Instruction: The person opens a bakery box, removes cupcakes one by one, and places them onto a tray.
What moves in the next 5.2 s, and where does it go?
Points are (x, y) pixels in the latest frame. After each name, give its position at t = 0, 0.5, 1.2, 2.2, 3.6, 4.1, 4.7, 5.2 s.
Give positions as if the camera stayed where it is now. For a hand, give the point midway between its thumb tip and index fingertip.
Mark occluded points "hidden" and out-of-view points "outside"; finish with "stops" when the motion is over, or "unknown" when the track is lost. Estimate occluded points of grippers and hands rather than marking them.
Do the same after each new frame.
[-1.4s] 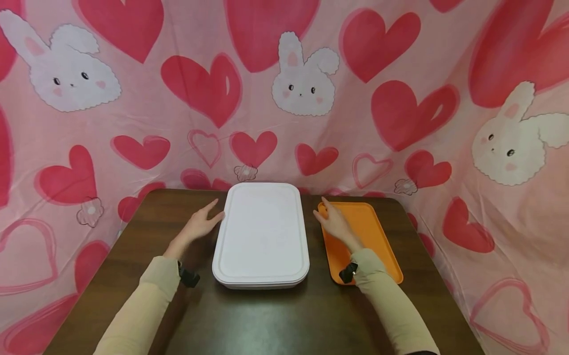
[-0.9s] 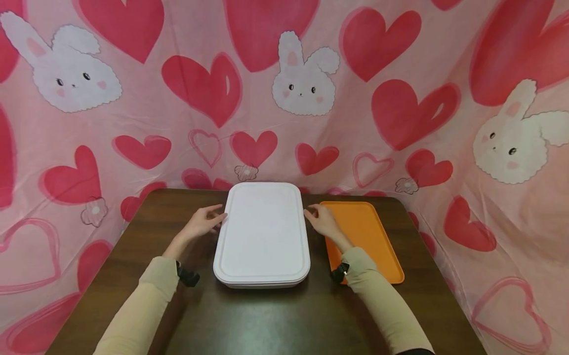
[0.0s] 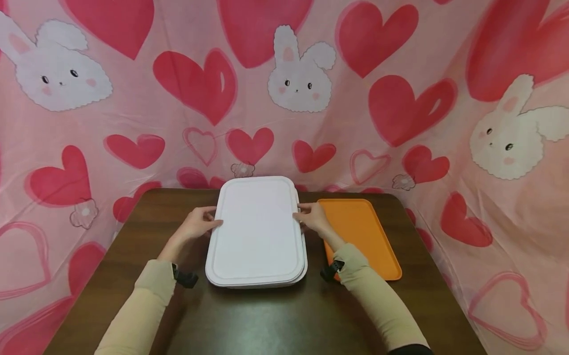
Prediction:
white plastic box lid: (256, 229) (240, 228) (212, 229) (178, 238) (157, 242) (162, 249) stops
left hand: (217, 217) (198, 214) (167, 217) (137, 229) (127, 236) (135, 242) (143, 239) (189, 232)
right hand: (294, 211) (282, 210) (256, 209) (221, 216) (184, 246) (187, 257) (185, 241) (231, 211)

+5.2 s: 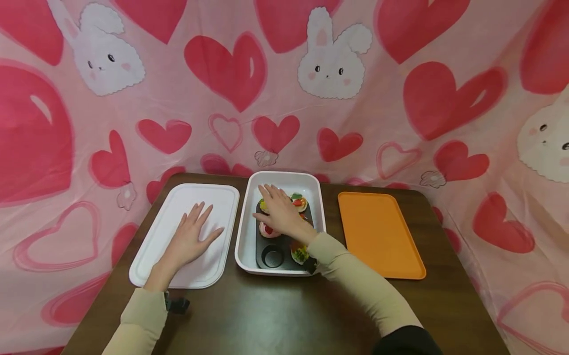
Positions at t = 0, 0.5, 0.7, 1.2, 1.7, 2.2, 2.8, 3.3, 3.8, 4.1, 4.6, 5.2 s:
cream cupcake with berries and green leaf: (298, 202) (298, 202) (298, 202) (295, 201) (294, 203) (294, 202) (293, 200) (295, 195) (307, 187) (318, 188) (335, 192) (363, 196)
left hand: (214, 220) (246, 239) (250, 244) (255, 248) stops
right hand: (255, 201) (282, 196) (286, 196) (291, 202) (291, 207) (292, 206) (290, 202) (292, 197) (305, 188) (318, 189) (337, 193) (364, 196)

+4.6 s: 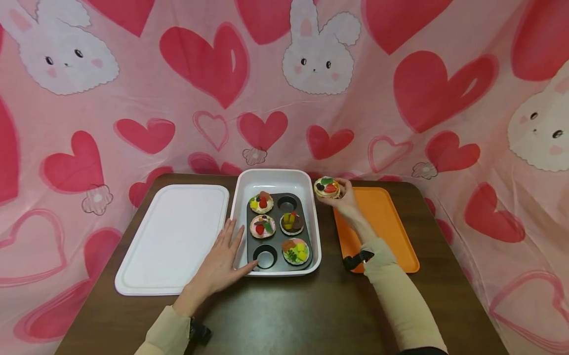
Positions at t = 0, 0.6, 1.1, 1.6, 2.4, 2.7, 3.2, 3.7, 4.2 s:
cream cupcake with berries and green leaf: (327, 187) (355, 190) (374, 191) (375, 193) stops
right hand: (329, 188) (356, 191) (377, 194) (381, 195) (379, 197) (379, 197) (382, 198) (385, 197) (375, 193)

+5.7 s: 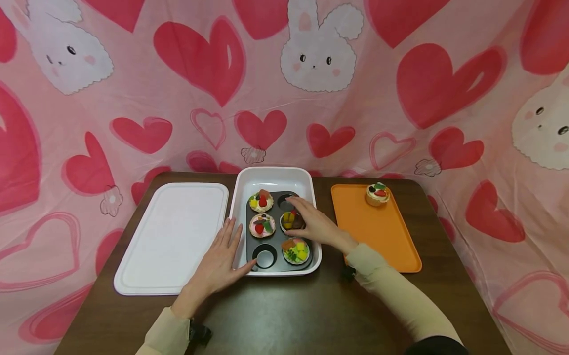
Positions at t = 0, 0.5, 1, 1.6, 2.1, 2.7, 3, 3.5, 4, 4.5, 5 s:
chocolate cupcake with olive-yellow fruit: (292, 222) (292, 222) (292, 221) (292, 221) (292, 222) (293, 216) (301, 208) (312, 202) (319, 201) (328, 195) (339, 194)
right hand: (286, 218) (284, 220) (285, 224) (286, 224) (286, 225) (285, 219) (292, 211) (305, 204) (313, 203) (328, 195) (339, 194)

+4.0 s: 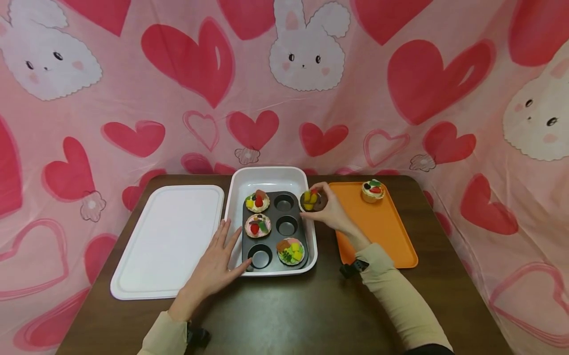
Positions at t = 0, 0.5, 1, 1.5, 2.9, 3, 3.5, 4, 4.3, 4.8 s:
chocolate cupcake with olive-yellow fruit: (312, 200) (321, 194) (333, 193) (340, 190) stops
right hand: (307, 202) (322, 194) (333, 193) (339, 188) (344, 192) (344, 191) (334, 197) (314, 212) (302, 223) (286, 246)

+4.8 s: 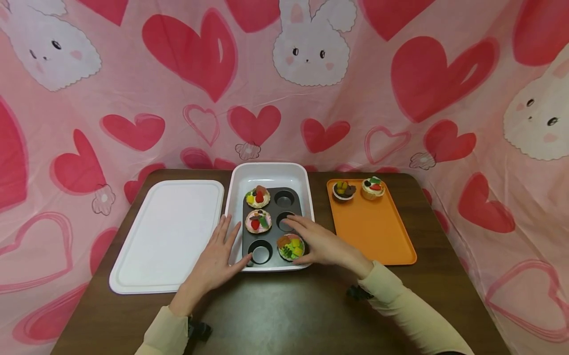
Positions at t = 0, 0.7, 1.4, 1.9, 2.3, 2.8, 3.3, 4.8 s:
pink cupcake with yellow fruit and green sprig: (291, 248) (291, 248) (291, 247) (291, 247) (292, 239) (297, 231) (309, 218) (361, 215)
right hand: (287, 242) (284, 252) (287, 252) (288, 251) (287, 242) (293, 234) (310, 219) (364, 211)

